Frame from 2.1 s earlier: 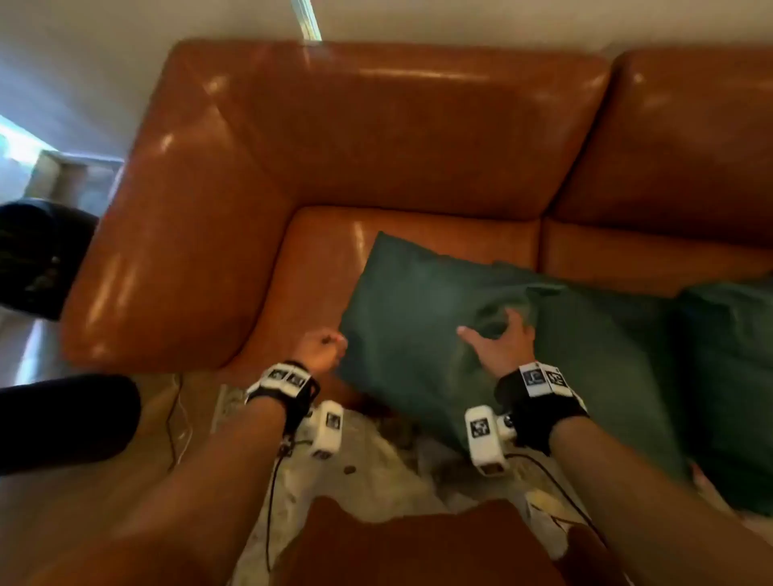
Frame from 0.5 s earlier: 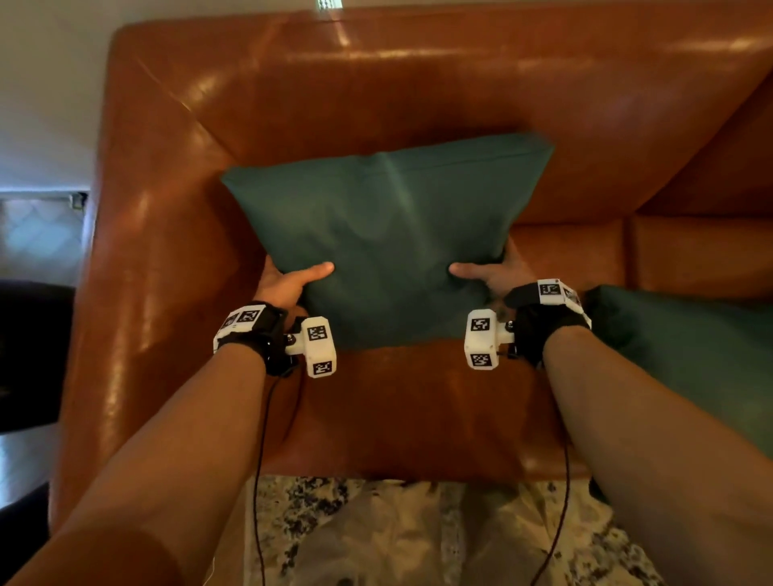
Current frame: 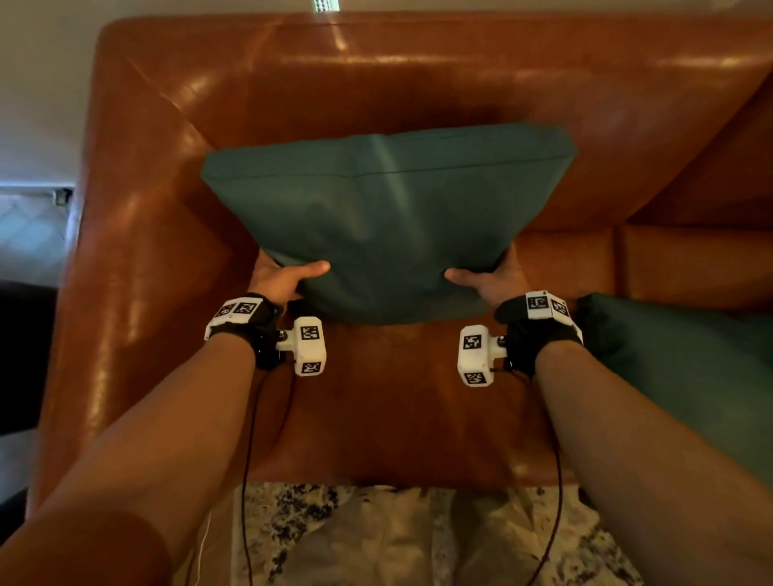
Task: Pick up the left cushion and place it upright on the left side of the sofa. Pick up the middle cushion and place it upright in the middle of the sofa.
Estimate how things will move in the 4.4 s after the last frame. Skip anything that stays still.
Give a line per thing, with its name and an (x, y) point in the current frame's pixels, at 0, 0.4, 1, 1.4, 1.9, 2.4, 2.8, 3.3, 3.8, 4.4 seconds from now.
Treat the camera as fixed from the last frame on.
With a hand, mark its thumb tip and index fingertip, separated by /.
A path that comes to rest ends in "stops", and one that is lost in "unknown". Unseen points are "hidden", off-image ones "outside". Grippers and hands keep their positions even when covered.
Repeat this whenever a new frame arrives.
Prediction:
dark green cushion: (694, 369) (694, 369) (694, 369) (644, 398) (655, 403) (597, 365) (667, 248) (690, 218) (694, 225) (716, 226)
left hand: (331, 267)/(299, 238) (331, 271)/(296, 247) (487, 389)/(471, 371) (692, 411)/(658, 392) (695, 402)/(624, 370) (622, 348)/(569, 342) (670, 313)/(608, 266) (671, 268)/(619, 223) (658, 264)/(588, 229) outside/(757, 361)
right hand: (447, 273)/(488, 234) (442, 277)/(491, 238) (600, 356)/(602, 337) outside outside (723, 346)/(724, 331) outside outside outside outside

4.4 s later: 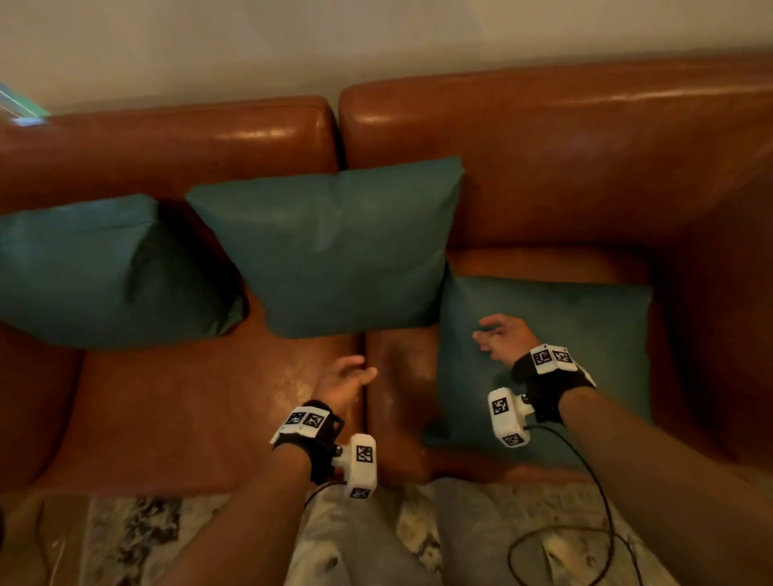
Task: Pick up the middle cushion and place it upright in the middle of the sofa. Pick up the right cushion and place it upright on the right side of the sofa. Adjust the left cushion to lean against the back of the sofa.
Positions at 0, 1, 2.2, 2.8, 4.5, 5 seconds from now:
dark green cushion: (550, 362) (531, 366) (589, 245) (579, 242) (503, 276) (503, 276)
left hand: (373, 371)/(364, 361) (516, 358)/(463, 338) (563, 292)/(512, 252) (546, 277)/(512, 245) outside unknown
right hand: (473, 337)/(477, 329) (604, 376)/(633, 351) (690, 281)/(723, 252) (658, 269)/(675, 238) (301, 499)/(302, 484) unknown

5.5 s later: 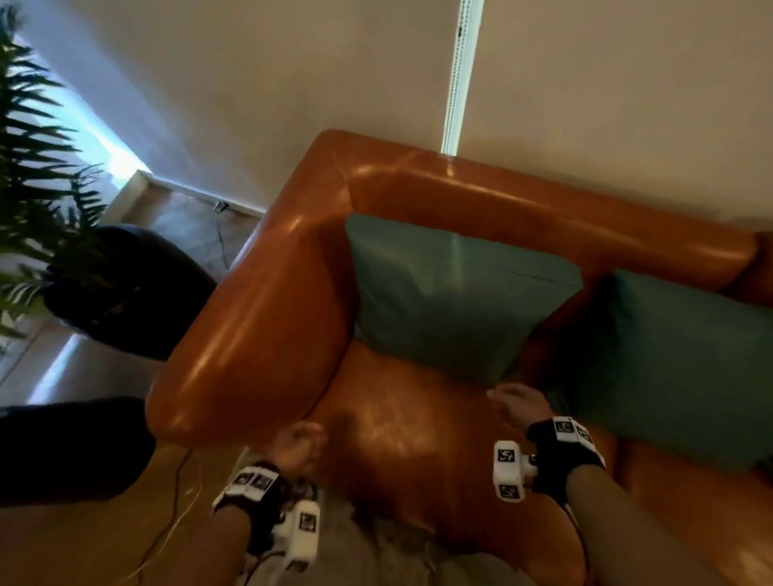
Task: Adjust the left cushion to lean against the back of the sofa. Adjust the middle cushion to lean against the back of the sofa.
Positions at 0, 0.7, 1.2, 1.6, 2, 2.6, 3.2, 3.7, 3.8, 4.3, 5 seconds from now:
dark green cushion: (453, 300) (450, 295) (437, 290) (436, 287) (437, 284) (439, 285) (429, 292) stops
dark green cushion: (682, 369) (682, 369) (682, 369) (682, 369) (682, 369) (682, 369) (682, 369) (709, 372) (707, 372) (721, 374) (724, 373)
left hand: (318, 445)/(324, 442) (389, 292)/(362, 249) (383, 284)/(358, 247) (386, 285)/(353, 259) (411, 302)/(363, 275) (415, 299)/(366, 280) (474, 399)/(480, 396) (642, 393)/(584, 351) (658, 392)/(593, 347) (675, 392)/(635, 354) (655, 381)/(620, 341)
right hand: (486, 394)/(492, 392) (468, 332)/(506, 327) (461, 325)/(499, 318) (459, 318)/(524, 320) (457, 312)/(520, 319) (461, 305)/(517, 305) (558, 376)/(569, 368) (761, 433)/outside (763, 430)/outside outside (771, 424)/outside

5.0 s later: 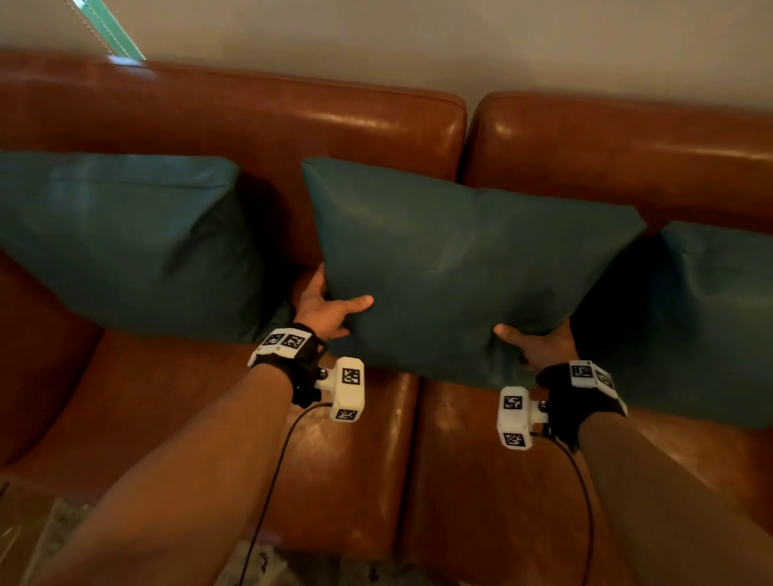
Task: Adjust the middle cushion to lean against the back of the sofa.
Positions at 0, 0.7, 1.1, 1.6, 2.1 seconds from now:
left hand: (371, 300)/(342, 261) (396, 304)/(354, 266) (383, 314)/(347, 277) (382, 311)/(341, 268) (417, 352)/(405, 337)
right hand: (493, 323)/(536, 306) (501, 324)/(549, 298) (501, 334)/(545, 308) (494, 327)/(552, 304) (550, 351)/(586, 343)

